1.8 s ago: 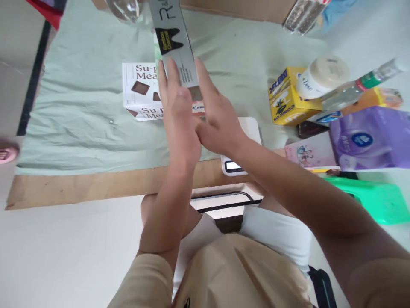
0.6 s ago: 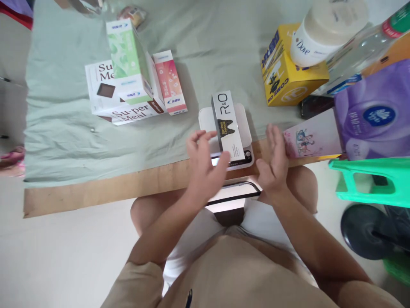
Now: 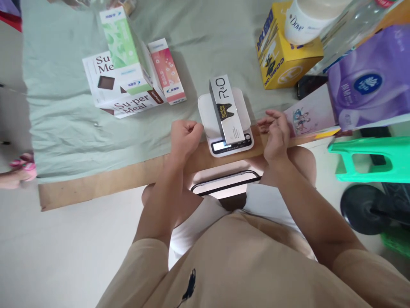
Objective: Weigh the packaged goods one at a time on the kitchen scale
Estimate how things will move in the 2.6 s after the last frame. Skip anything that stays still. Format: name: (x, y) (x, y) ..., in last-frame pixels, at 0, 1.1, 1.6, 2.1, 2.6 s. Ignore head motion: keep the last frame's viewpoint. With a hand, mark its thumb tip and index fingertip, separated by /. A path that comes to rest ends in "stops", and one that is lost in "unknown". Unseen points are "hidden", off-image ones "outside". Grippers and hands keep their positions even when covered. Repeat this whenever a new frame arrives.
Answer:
silver and black R&O toothpaste box: (227, 109) (227, 109) (227, 109) (233, 100) (262, 59)
left hand: (197, 128)/(185, 136) (205, 126)/(205, 139) (213, 124)/(214, 116) (230, 136)/(227, 111) (277, 82)/(266, 67)
right hand: (270, 123)/(264, 114) (266, 123)/(260, 120) (263, 123)/(258, 120) (242, 137)/(235, 121) (266, 95)/(251, 91)

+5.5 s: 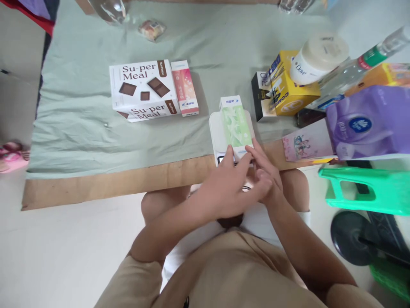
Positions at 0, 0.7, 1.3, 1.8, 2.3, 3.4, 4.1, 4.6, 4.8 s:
green and white toothpaste box: (236, 128) (238, 127) (238, 127) (238, 127) (244, 116) (270, 91) stops
left hand: (269, 180)/(250, 160) (212, 148)/(201, 148) (213, 126)/(213, 131) (229, 132)/(226, 122) (260, 164)/(250, 133) unknown

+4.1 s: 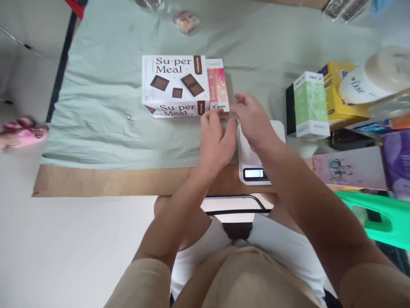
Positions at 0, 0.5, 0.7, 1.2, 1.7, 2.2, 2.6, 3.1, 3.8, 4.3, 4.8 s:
pink and white toothpaste box: (217, 86) (219, 91) (222, 95) (256, 101) (284, 145) (281, 142) (281, 142) (281, 142) (282, 143) (292, 134) (348, 91)
left hand: (232, 114)/(226, 111) (217, 113)/(221, 110) (222, 113)/(227, 108) (283, 157)/(259, 121) (303, 202)/(292, 167) (261, 153)/(260, 150) (257, 151)/(236, 160) (255, 144)/(251, 145) (275, 188)/(270, 151) (303, 202)/(297, 157) (368, 126)/(367, 116)
right hand: (229, 107)/(231, 97) (222, 102)/(223, 110) (227, 106)/(226, 113) (285, 130)/(277, 120) (326, 181)/(295, 161) (328, 177)/(301, 169) (343, 173)/(313, 179) (333, 170)/(305, 175) (303, 182)/(299, 165) (291, 187)/(295, 155) (348, 131)/(349, 106)

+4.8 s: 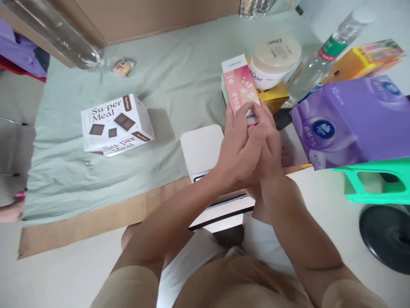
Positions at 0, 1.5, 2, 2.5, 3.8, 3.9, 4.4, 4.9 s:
white Su-per Meal box: (116, 124) (116, 126) (113, 130) (156, 114) (205, 142) stops
left hand: (255, 119)/(259, 107) (77, 140)/(107, 140) (31, 161)/(97, 150) unknown
right hand: (248, 126)/(245, 102) (146, 152)/(148, 126) (132, 144)/(133, 134) (183, 155)/(175, 128) (254, 177)/(245, 182) stops

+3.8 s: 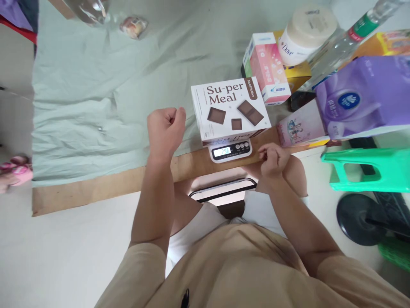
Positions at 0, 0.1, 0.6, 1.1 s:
left hand: (181, 112)/(166, 128) (179, 111)/(164, 127) (175, 98)/(165, 113) (171, 92)/(174, 106)

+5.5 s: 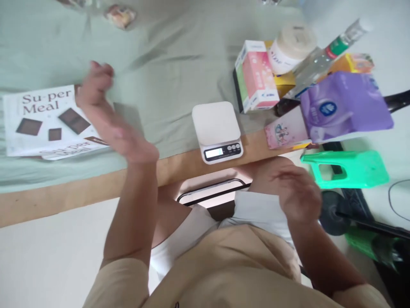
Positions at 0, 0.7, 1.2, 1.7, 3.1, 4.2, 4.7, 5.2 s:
purple tissue pack: (343, 105) (384, 101) outside (233, 116) (229, 116) (200, 120) (19, 115) (19, 112)
left hand: (130, 132)/(126, 84) (396, 158)/(346, 108) outside/(335, 142) (237, 186)/(217, 131) (207, 167)/(193, 181) (205, 155)/(194, 121) unknown
right hand: (298, 182)/(276, 173) (399, 137)/outside outside (254, 154)/(252, 119) unknown

